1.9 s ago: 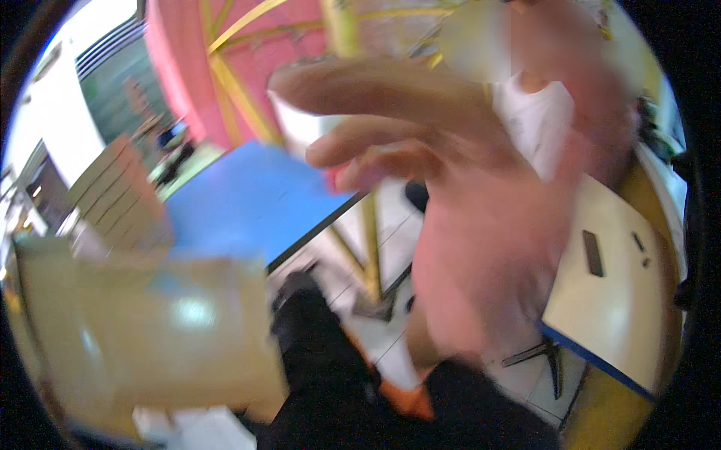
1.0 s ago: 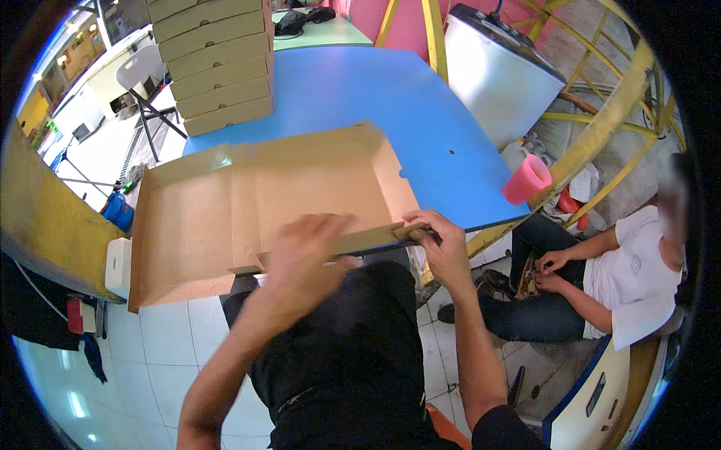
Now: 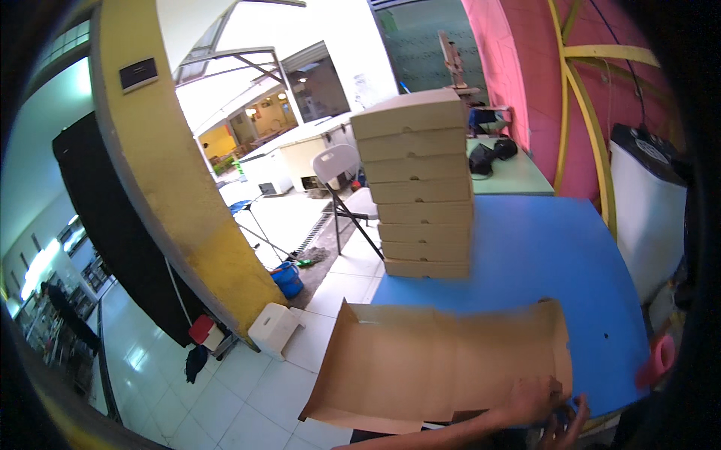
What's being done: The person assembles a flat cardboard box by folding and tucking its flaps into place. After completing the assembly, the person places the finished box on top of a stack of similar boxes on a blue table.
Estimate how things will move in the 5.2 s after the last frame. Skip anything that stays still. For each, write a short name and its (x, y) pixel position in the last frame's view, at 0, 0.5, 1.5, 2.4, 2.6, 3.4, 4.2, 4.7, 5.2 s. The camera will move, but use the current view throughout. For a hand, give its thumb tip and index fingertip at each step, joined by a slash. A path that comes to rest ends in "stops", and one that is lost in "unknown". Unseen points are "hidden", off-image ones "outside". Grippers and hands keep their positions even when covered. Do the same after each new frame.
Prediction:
brown cardboard box: (439, 362) (486, 360) (499, 361) (495, 361) (474, 366) (556, 289) (544, 343) (553, 333) (555, 338)
left hand: (559, 398)/(552, 398) (565, 402)/(559, 401) (567, 389)/(556, 395) (558, 403)/(555, 395) (529, 437)/(535, 424) outside/(516, 443) (533, 435)/(533, 432) (529, 407)/(516, 408) (527, 408)/(518, 407)
right hand: (555, 410)/(577, 391) (552, 407)/(570, 396) (561, 401)/(571, 398) (582, 389)/(594, 381) (585, 374)/(605, 352) (627, 378)/(632, 373) (554, 401)/(562, 386) (531, 416)/(546, 399) (533, 414)/(544, 398)

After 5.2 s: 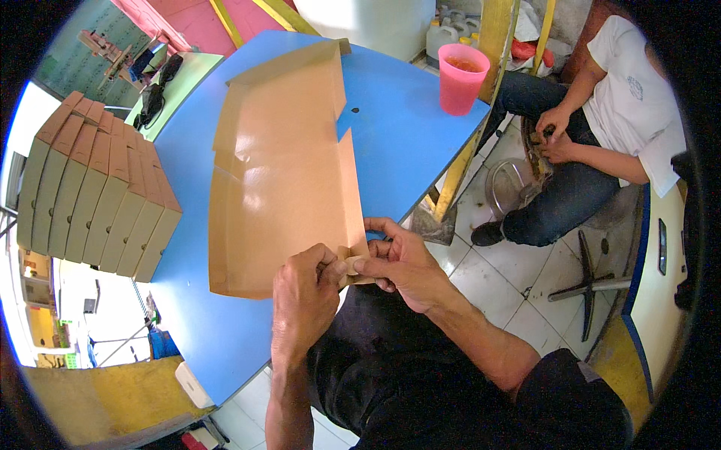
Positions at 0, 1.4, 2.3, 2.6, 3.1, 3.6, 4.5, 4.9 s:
brown cardboard box: (287, 180) (266, 174) (241, 253) (252, 248) (252, 243) (258, 233) (254, 235) (250, 246)
left hand: (342, 262)/(333, 271) (334, 261)/(326, 260) (312, 301)/(318, 279) (303, 307)/(308, 292) (370, 239)/(368, 220) (388, 222)/(382, 226) (382, 215)/(378, 220) (382, 227)/(376, 226)
right hand: (353, 263)/(356, 228) (331, 273)/(339, 218) (417, 247)/(391, 220) (403, 219)/(401, 216) (392, 230)/(400, 188) (369, 246)/(385, 211) (378, 230)/(393, 206) (377, 228)/(387, 193)

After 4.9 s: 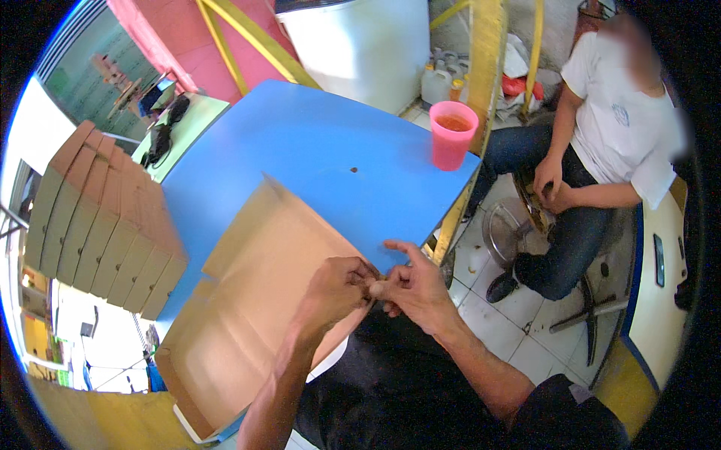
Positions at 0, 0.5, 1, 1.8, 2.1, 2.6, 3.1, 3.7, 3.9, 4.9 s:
brown cardboard box: (257, 298) (289, 341) (236, 254) (279, 247) (279, 254) (277, 247) (282, 242) (277, 240) (268, 238) (294, 278)
left hand: (379, 282)/(374, 281) (418, 376)/(425, 360) (364, 391)/(357, 381) (375, 328)/(370, 337) (339, 312)/(332, 325) (337, 309)/(333, 318) (339, 306)/(335, 314) (345, 322)/(342, 316) (343, 321)/(335, 313) (264, 309)/(253, 300)
right hand: (374, 284)/(383, 250) (369, 251)/(355, 203) (413, 209)/(421, 207) (370, 296)/(372, 273) (359, 315)/(358, 288) (347, 317)/(353, 287) (352, 315)/(357, 285) (351, 316)/(350, 284) (334, 313)/(340, 279) (320, 263)/(312, 214)

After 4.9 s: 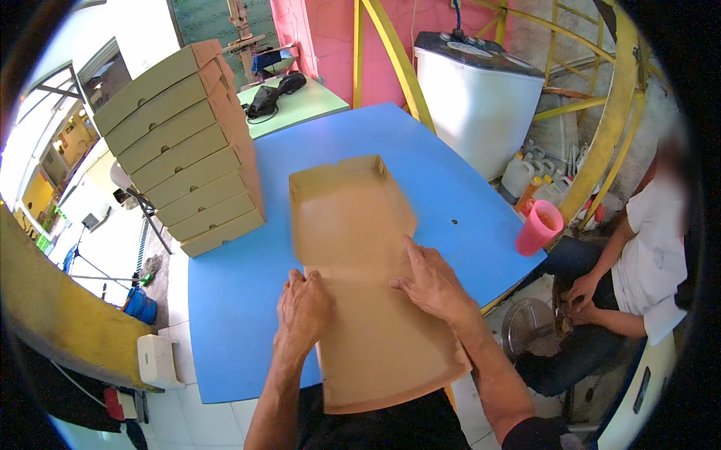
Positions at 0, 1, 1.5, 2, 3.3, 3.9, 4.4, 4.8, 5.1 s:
brown cardboard box: (366, 287) (348, 330) (361, 388) (351, 318) (330, 250) (320, 244) (319, 242) (318, 242) (321, 237)
left hand: (321, 301)/(313, 288) (293, 363)/(296, 363) (304, 385)/(303, 379) (279, 336)/(280, 327) (390, 257)/(390, 256) (374, 256)/(379, 253) (375, 256)/(382, 252) (372, 256)/(378, 253) (369, 256)/(373, 249)
right hand: (396, 284)/(409, 240) (431, 352)/(429, 345) (430, 354)/(435, 337) (433, 329)/(435, 307) (408, 261)/(404, 250) (397, 255)/(398, 242) (392, 254)/(397, 238) (391, 259)/(394, 239) (386, 252)/(387, 235)

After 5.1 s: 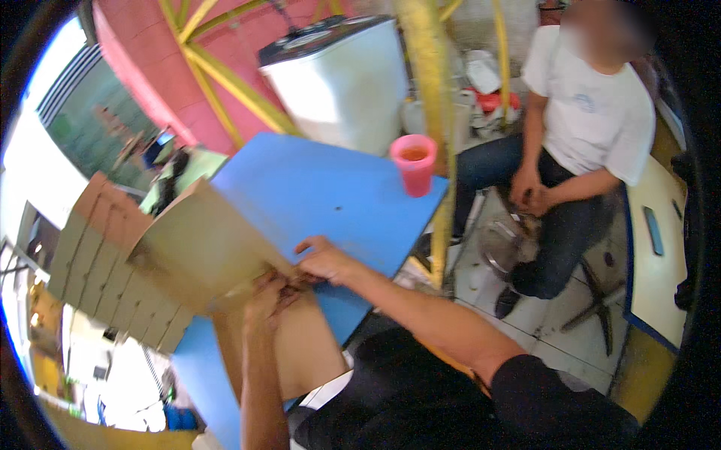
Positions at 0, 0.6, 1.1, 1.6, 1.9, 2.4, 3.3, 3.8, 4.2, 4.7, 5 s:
brown cardboard box: (242, 287) (249, 294) (268, 269) (270, 269) (275, 266) (286, 254) (288, 258) (283, 250) (290, 254) (276, 269) (272, 279)
left hand: (287, 280)/(288, 272) (300, 277)/(304, 268) (235, 308)/(217, 310) (245, 305)/(246, 301) (256, 312)/(251, 302) (254, 317)/(235, 304) (251, 312)/(249, 303) (253, 307)/(248, 299) (251, 310)/(242, 303) (232, 316)/(226, 301) (186, 324)/(192, 306)
right hand: (300, 268)/(296, 252) (309, 268)/(308, 250) (320, 241)/(321, 234) (318, 231)/(317, 224) (250, 301)/(260, 294) (262, 299)/(271, 305) (253, 305)/(254, 306) (273, 294)/(271, 288) (275, 296)/(267, 296) (268, 312)/(267, 311) (315, 251)/(330, 230)

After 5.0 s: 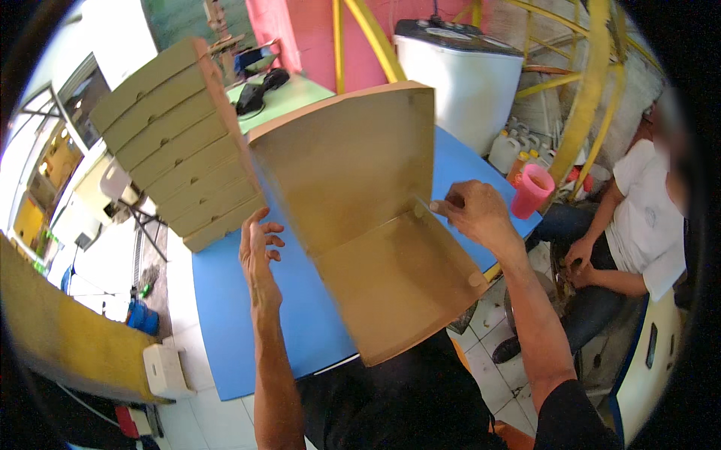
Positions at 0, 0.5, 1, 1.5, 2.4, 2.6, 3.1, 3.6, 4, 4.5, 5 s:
brown cardboard box: (366, 225) (346, 239) (359, 248) (342, 237) (322, 239) (325, 241) (313, 114) (169, 42) (177, 59) (164, 64) (164, 64)
left hand: (256, 227)/(266, 212) (284, 249)/(281, 222) (319, 335)/(305, 292) (290, 294)/(282, 273) (286, 287)/(272, 290) (283, 287)/(279, 292) (261, 323)/(251, 319) (261, 321)/(257, 316) (261, 322)/(259, 320) (254, 329)/(251, 326) (238, 333)/(241, 328)
right hand: (429, 218)/(444, 207) (436, 198)/(426, 193) (436, 284)/(439, 228) (403, 287)/(414, 245) (391, 277)/(373, 257) (385, 277)/(367, 254) (391, 159)/(396, 104) (175, 26)/(156, 2) (182, 55)/(168, 28) (284, 156)/(294, 126) (311, 213)/(315, 194)

